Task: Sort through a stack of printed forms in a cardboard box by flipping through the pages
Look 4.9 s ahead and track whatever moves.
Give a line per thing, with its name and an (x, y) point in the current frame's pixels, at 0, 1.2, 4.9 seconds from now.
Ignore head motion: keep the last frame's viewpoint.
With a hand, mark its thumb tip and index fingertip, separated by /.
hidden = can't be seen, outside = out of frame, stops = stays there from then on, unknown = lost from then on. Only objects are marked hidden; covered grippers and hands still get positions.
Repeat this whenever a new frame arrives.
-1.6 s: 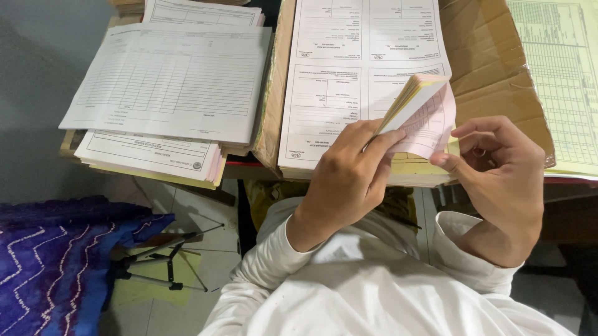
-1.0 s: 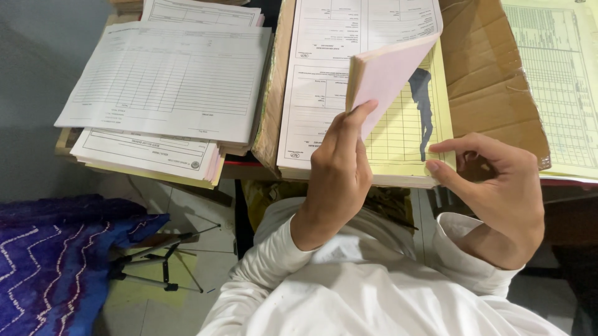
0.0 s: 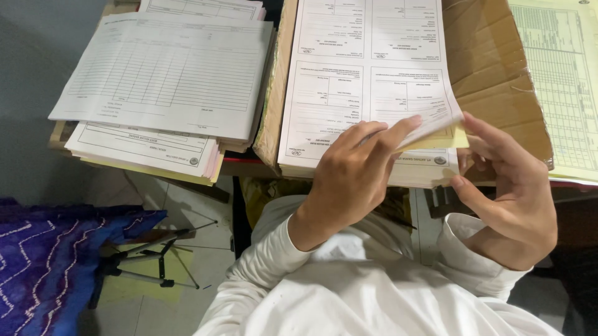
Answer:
bundle of four-panel printed forms: (368, 62) (372, 56) (176, 69)
left hand: (394, 145)/(412, 121) (408, 163)/(396, 121) (136, 51)/(120, 50)
right hand: (452, 179)/(466, 116) (407, 17)/(406, 46) (214, 81)/(211, 66)

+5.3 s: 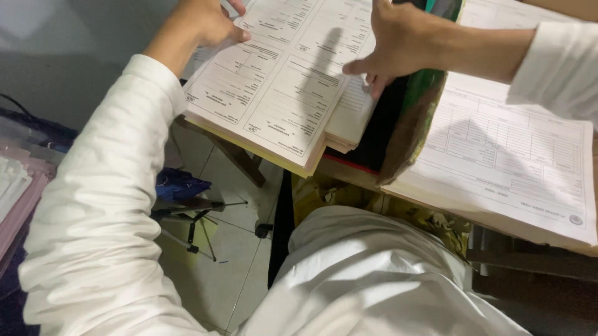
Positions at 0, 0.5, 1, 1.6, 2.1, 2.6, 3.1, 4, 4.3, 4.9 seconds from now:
open cardboard box: (420, 117) (420, 117) (420, 117) outside outside outside outside outside outside outside
left hand: (251, 36)/(241, 19) (261, 19)/outside (429, 214)/(434, 171) (424, 198)/(398, 151) (435, 177)/(414, 151) (423, 190)/(415, 156) (417, 185)/(399, 142) (565, 241)/(580, 196) (581, 239)/(582, 201) (583, 232)/(574, 204)
right hand: (344, 74)/(378, 22) outside outside outside outside outside outside outside outside outside

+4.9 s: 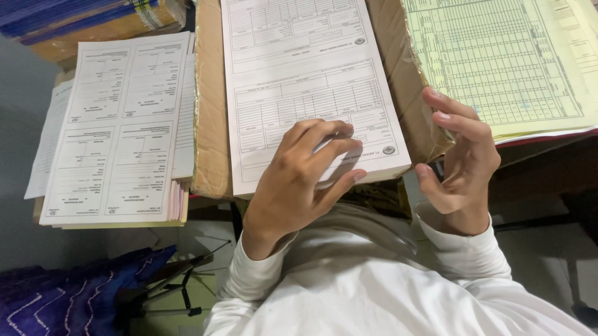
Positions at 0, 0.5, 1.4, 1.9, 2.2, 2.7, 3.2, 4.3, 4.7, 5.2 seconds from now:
open cardboard box: (397, 70) (394, 66) (387, 55) stops
stack of white, pink and yellow table forms: (304, 67) (299, 69) (298, 68) (297, 73) (292, 74) (293, 71) (295, 72) (289, 72) stops
left hand: (363, 172)/(358, 147) (357, 172)/(349, 167) (345, 169)/(337, 161) (334, 152)/(316, 151) (336, 157)/(319, 155) (288, 137)/(275, 103) (328, 149)/(328, 128) (291, 131)/(299, 126) (320, 142)/(318, 120) (338, 155)/(334, 130)
right hand: (420, 160)/(440, 119) (451, 159)/(468, 110) (388, 158)/(407, 133) (394, 166)/(413, 145) (394, 143)/(410, 126) (391, 136)/(393, 139) (399, 137)/(390, 137) (386, 160)/(411, 142) (384, 160)/(399, 129) (368, 153)/(393, 104)

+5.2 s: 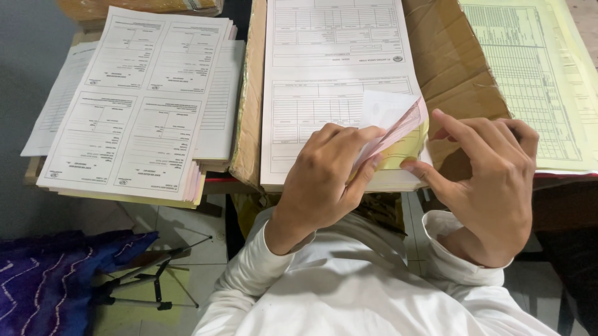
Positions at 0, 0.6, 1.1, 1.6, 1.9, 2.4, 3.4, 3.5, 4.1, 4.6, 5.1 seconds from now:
left hand: (381, 157)/(382, 134) (380, 162)/(382, 138) (383, 165)/(382, 138) (378, 158)/(379, 137) (341, 135)/(339, 92) (338, 142)/(362, 125) (358, 146)/(365, 129) (357, 147)/(365, 129) (355, 155)/(380, 138) (370, 153)/(393, 120) (370, 156)/(393, 117)
right hand: (404, 161)/(433, 120) (420, 157)/(437, 147) (437, 146)/(423, 148) (419, 145)/(429, 135) (404, 166)/(424, 124) (400, 164)/(425, 116) (420, 157)/(436, 119) (416, 162)/(433, 122) (429, 166)/(416, 149) (413, 166)/(404, 149) (413, 165)/(406, 144)

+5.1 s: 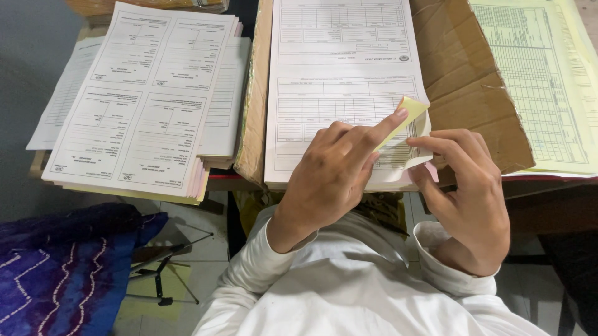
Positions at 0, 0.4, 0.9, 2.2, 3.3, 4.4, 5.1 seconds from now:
left hand: (375, 155)/(400, 116) (379, 156)/(396, 114) (379, 154)/(394, 112) (379, 153)/(391, 109) (379, 153)/(392, 110) (374, 159)/(389, 129) (362, 145)/(377, 110)
right hand: (418, 164)/(412, 143) (418, 165)/(413, 143) (417, 162)/(413, 145) (417, 161)/(413, 147) (415, 163)/(413, 146) (428, 146)/(441, 137) (399, 156)/(423, 125)

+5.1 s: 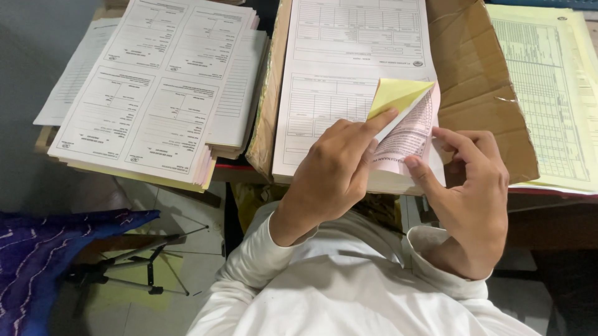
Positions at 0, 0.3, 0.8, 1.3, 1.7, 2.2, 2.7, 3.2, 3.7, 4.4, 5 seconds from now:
left hand: (375, 144)/(393, 111) (380, 147)/(397, 115) (386, 168)/(402, 126) (369, 153)/(393, 135) (401, 186)/(410, 142) (384, 157)/(405, 133) (346, 125)/(360, 93) (375, 144)/(389, 122) (395, 183)/(405, 135) (406, 176)/(401, 146) (381, 144)/(373, 142)
right hand: (409, 158)/(434, 130) (434, 153)/(456, 124) (423, 153)/(458, 123) (417, 162)/(419, 147) (428, 169)/(419, 165) (430, 169)/(423, 150) (414, 166)/(426, 133) (412, 165)/(437, 118) (420, 163)/(434, 124) (455, 163)/(435, 165) (427, 165)/(450, 140)

